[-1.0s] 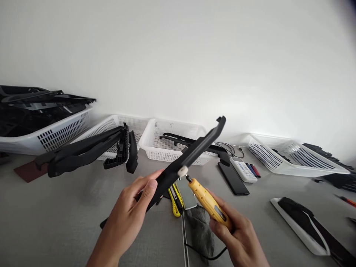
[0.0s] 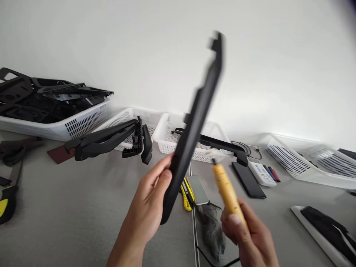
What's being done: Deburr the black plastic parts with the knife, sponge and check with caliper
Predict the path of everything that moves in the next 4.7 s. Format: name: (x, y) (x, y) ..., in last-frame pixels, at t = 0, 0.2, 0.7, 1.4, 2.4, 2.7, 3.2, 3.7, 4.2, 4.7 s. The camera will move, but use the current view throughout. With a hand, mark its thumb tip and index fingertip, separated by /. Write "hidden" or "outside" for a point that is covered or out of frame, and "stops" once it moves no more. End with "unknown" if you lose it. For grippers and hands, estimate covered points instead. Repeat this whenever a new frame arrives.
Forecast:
long black plastic trim part: (192, 130) (191, 140) (172, 157) (200, 160) (177, 162) (159, 153) (148, 145) (138, 164) (159, 159) (158, 152)
yellow rotary tool: (228, 194) (246, 188) (229, 206) stops
gray sanding sponge: (212, 231) (212, 231) (212, 231) (198, 217) (184, 190) (206, 177) (200, 174) stops
black caliper: hidden hidden hidden (161, 181) (161, 181) (161, 181) (196, 194) (192, 184) (198, 170) (203, 173)
left hand: (171, 165)/(173, 152) (172, 166)/(173, 153) (172, 162)/(178, 158) (189, 167)/(193, 154) (171, 164)/(176, 158) (178, 160)/(164, 154) (157, 155)/(163, 146) (131, 153)/(149, 162) (158, 159)/(163, 155) (173, 162)/(174, 159)
right hand: (229, 211)/(220, 199) (241, 196)/(242, 209) (217, 215)/(220, 211) (194, 214)/(197, 220) (183, 193)/(190, 208) (217, 177)/(213, 180) (197, 199)/(189, 194) (208, 203)/(209, 206) (210, 189)/(207, 196) (215, 191)/(218, 200)

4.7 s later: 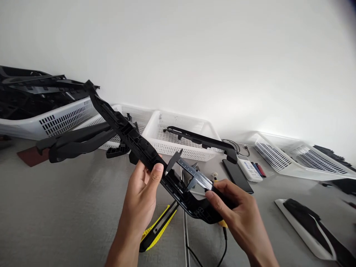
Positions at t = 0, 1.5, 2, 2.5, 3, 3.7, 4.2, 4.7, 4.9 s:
long black plastic trim part: (146, 152) (150, 165) (177, 168) (175, 165) (177, 165) (116, 179) (168, 156) (201, 142) (201, 142)
black caliper: (194, 174) (208, 171) (217, 154) (202, 158) (205, 156) (192, 176) (198, 181) stops
left hand: (162, 162)/(164, 159) (185, 167)/(178, 171) (211, 177)/(204, 172) (224, 184)/(219, 174) (225, 189)/(220, 176) (136, 164)/(133, 158) (202, 177)/(185, 155) (131, 165)/(135, 162) (125, 160)/(130, 154)
right hand: (206, 190)/(209, 199) (216, 180)/(220, 182) (225, 171)/(228, 177) (204, 169)/(218, 184) (206, 168)/(223, 186) (199, 181)/(199, 179) unknown

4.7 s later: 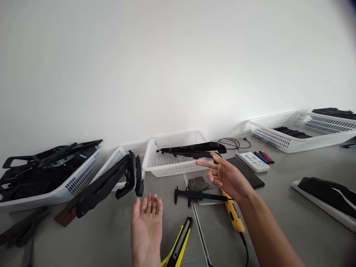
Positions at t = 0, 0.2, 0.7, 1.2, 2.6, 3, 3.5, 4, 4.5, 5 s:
long black plastic trim part: (139, 175) (139, 175) (148, 178) (185, 155) (203, 151) (166, 155) (141, 144) (142, 154) (138, 154) (145, 148)
yellow and black utility knife: (178, 245) (178, 245) (178, 245) (178, 245) (178, 245) (178, 245) (178, 245) (168, 203) (169, 209) (197, 183)
ribbed black plastic trim part: (129, 177) (129, 177) (129, 177) (134, 187) hidden (133, 185) stops
left hand: (139, 198)/(143, 193) (134, 196)/(138, 188) (159, 189)/(156, 191) (143, 192)/(132, 189) unknown
right hand: (211, 152)/(207, 151) (210, 163)/(203, 157) (182, 181)/(175, 178) (196, 173)/(191, 176) (234, 158)/(210, 157) (186, 201)/(178, 176) (183, 258)/(175, 230) (169, 226)/(168, 207) (179, 221)/(170, 213) (197, 187)/(194, 175)

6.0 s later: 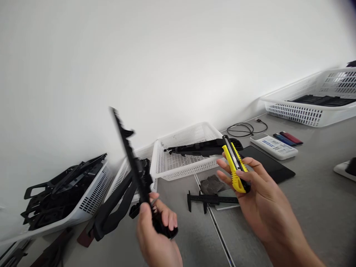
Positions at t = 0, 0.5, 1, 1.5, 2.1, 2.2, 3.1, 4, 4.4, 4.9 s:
long black plastic trim part: (138, 174) (88, 213) (147, 177) (147, 181) (142, 185) (148, 181) (181, 174) (183, 175) (177, 177) (177, 181)
yellow and black utility knife: (235, 165) (219, 162) (219, 172) (198, 245) (210, 232) stops
black caliper: (212, 199) (212, 199) (212, 199) (212, 199) (207, 187) (209, 177) (195, 183) (197, 182) (194, 181) (194, 184)
left hand: (150, 192)/(162, 194) (130, 221)/(150, 202) (148, 194)/(166, 184) (147, 197)/(159, 184) (144, 202)/(156, 185) (147, 197)/(162, 183) (167, 184)/(193, 193) (173, 185)/(189, 191) (169, 188)/(181, 195) (171, 194)/(178, 198)
right hand: (234, 167)/(245, 164) (226, 168)/(223, 147) (222, 168)/(213, 155) (204, 236)/(188, 228) (213, 195)/(211, 188) (204, 184)/(207, 177) (210, 184)/(195, 181) (207, 185)/(196, 178) (207, 184)/(199, 174) (202, 187)/(195, 180)

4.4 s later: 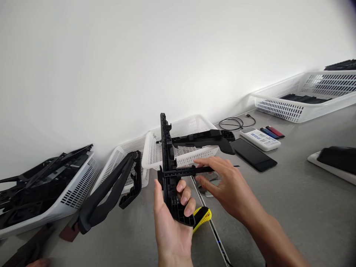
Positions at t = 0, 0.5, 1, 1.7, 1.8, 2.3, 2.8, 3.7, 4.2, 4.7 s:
long black plastic trim part: (170, 167) (169, 172) (171, 164) (172, 188) (175, 189) (177, 191) (177, 196) (190, 198) (200, 201) (201, 204)
black caliper: (186, 171) (186, 175) (209, 152) (200, 158) (201, 161) (192, 166) (191, 168) (212, 146) (216, 148) (217, 146)
left hand: (161, 179)/(173, 185) (163, 185)/(170, 188) (165, 180)/(183, 173) (177, 192)/(178, 168) (169, 182)/(181, 172) (168, 178)/(192, 176) (170, 178)/(193, 181) (183, 186)/(204, 192) (192, 188)/(214, 197) (196, 192)/(217, 200)
right hand: (200, 173)/(191, 164) (194, 177)/(188, 170) (217, 161)/(216, 153) (209, 164)/(207, 157) (208, 166)/(206, 160) (204, 169)/(199, 163) (200, 171)/(194, 165) (220, 152)/(219, 143) (222, 152)/(221, 144) (224, 152)/(222, 142)

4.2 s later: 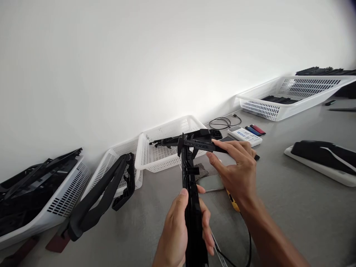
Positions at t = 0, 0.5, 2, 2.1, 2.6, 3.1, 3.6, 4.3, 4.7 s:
long black plastic trim part: (191, 197) (193, 199) (188, 205) (181, 205) (164, 200) (164, 196) (167, 192) stops
black caliper: (203, 145) (204, 143) (198, 153) (201, 145) (192, 197) stops
left hand: (184, 185)/(204, 191) (188, 188)/(207, 194) (187, 193)/(200, 197) (179, 192)/(190, 194) (158, 184)/(170, 180) (157, 183)/(172, 180) (162, 178)/(175, 175) (161, 178)/(175, 175) (159, 180)/(173, 176)
right hand: (210, 149)/(210, 142) (212, 149)/(210, 140) (204, 152)/(203, 147) (205, 152)/(206, 148) (207, 157)/(203, 156) (241, 154)/(251, 154) (236, 155)/(252, 157) (235, 147)/(249, 155) (235, 146)/(247, 152)

